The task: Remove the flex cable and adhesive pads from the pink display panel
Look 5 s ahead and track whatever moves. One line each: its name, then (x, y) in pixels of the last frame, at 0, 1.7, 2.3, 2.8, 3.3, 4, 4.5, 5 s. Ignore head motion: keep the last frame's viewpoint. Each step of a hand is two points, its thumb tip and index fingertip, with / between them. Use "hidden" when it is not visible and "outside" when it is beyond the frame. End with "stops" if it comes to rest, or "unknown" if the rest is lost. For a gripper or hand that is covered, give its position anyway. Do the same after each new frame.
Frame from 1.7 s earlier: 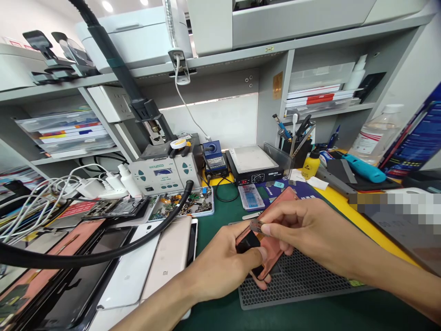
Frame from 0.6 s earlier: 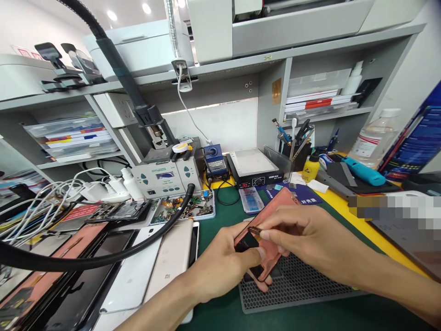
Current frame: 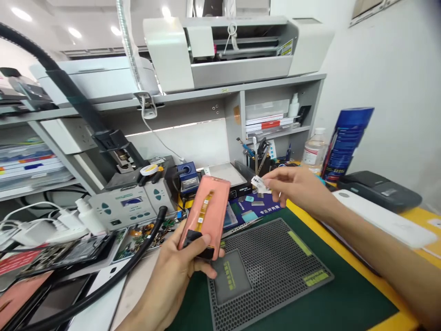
pink display panel: (205, 217) (200, 247) (192, 241) (195, 236) (210, 246) (217, 249) (220, 249) (223, 246)
metal tweezers: (247, 226) (241, 232) (246, 232) (251, 233) (212, 262) (208, 263) (205, 268) (206, 273)
small razor blade: (260, 184) hidden hidden hidden (253, 206) stops
left hand: (216, 232)/(209, 216) (197, 228)/(227, 258) (177, 212)/(215, 240) (185, 216)/(213, 231) (198, 224)/(232, 246) (207, 230)/(245, 261) (211, 233)/(248, 272) (217, 234)/(237, 273)
right hand: (264, 182)/(261, 186) (251, 227)/(249, 228) unknown

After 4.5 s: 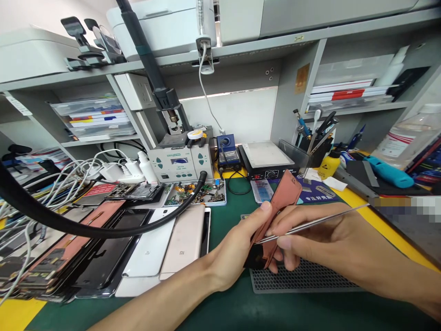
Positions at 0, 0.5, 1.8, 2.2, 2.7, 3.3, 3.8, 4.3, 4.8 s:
pink display panel: (274, 219) (278, 216) (276, 222) (286, 220) (286, 222) (277, 224) (274, 224) (266, 213) (245, 192)
metal tweezers: (310, 223) (319, 228) (338, 245) (323, 229) (325, 236) (340, 250) (358, 269) (360, 286) (409, 244)
left hand: (266, 201)/(307, 249) (273, 204)/(291, 246) (270, 202)/(303, 239) (278, 205)/(297, 258) (284, 214)/(283, 243) (270, 206)/(297, 228) (272, 205)/(300, 228) (259, 190)/(279, 213) (264, 204)/(244, 174)
right hand: (278, 241)/(274, 245) (280, 241)/(281, 255) (289, 255)/(283, 262) (287, 246)/(282, 256) (288, 251)/(283, 261) (292, 255)/(287, 264) (305, 263)/(294, 274) (323, 264)/(295, 269) (327, 222)/(316, 225)

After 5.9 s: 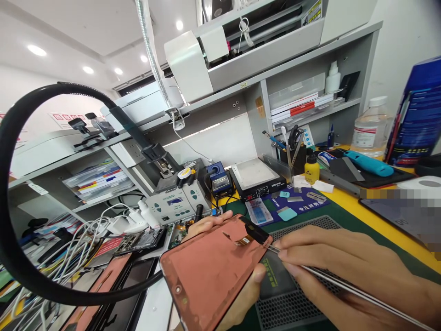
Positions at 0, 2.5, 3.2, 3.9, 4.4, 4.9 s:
pink display panel: (212, 267) hidden (241, 243) (250, 248) stops
metal tweezers: (348, 288) (309, 222) (290, 243) (284, 249) (282, 248) (280, 249)
right hand: (301, 263)/(284, 261) (279, 231)/(280, 241) (288, 278)/(298, 293) (294, 278)/(298, 288) (295, 284)/(302, 289) (290, 291)/(295, 290)

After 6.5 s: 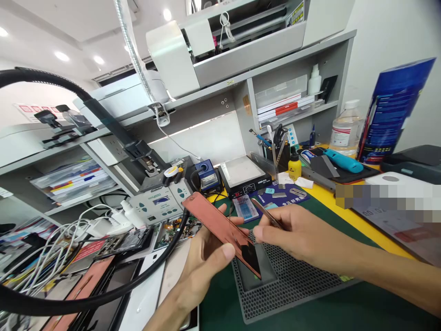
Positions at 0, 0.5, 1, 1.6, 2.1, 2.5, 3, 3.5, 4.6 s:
pink display panel: (224, 233) (218, 224) (216, 224) (237, 231) (241, 235) (248, 238) (248, 242) (245, 240) (248, 239)
metal tweezers: (269, 217) (275, 211) (272, 216) (267, 224) (261, 231) (264, 233) stops
left hand: (233, 243)/(228, 207) (200, 212)/(238, 211) (197, 212)/(235, 216) (228, 225)/(245, 243) (237, 232)/(252, 237) (247, 244)/(256, 234) (251, 247)/(255, 233) (248, 239)/(254, 255) (253, 244)/(258, 233)
right hand: (252, 232)/(265, 245) (263, 207)/(268, 225) unknown

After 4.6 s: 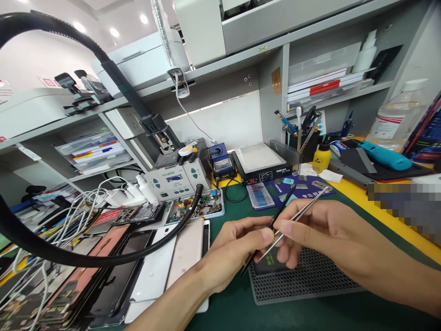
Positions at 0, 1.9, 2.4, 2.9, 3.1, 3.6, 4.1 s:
pink display panel: (269, 226) (258, 219) (254, 219) (255, 217) (263, 215) (278, 201) (281, 195)
left hand: (279, 231)/(277, 221) (234, 200)/(284, 214) (223, 199)/(280, 223) (231, 202)/(281, 213) (240, 204)/(283, 217) (264, 219)/(267, 230) (265, 225)/(271, 225)

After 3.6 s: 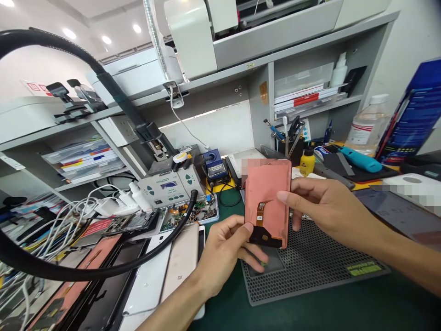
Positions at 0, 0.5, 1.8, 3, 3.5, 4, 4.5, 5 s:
pink display panel: (267, 203) (270, 198) (243, 211) (214, 194) (241, 209) (246, 213) (248, 213) (261, 227)
left hand: (256, 221)/(259, 232) (257, 227)/(263, 227) (254, 231)/(255, 237) (231, 214)/(229, 216) (253, 236)/(251, 240) (262, 250)/(254, 243) (272, 258)/(255, 241) (208, 204)/(212, 209)
right hand: (275, 197)/(284, 209) (280, 197)/(283, 208) (270, 199)/(266, 193) (268, 197)/(269, 201) (268, 227)/(264, 226) (267, 229)/(271, 233) (267, 234)/(278, 238) (266, 230)/(284, 240)

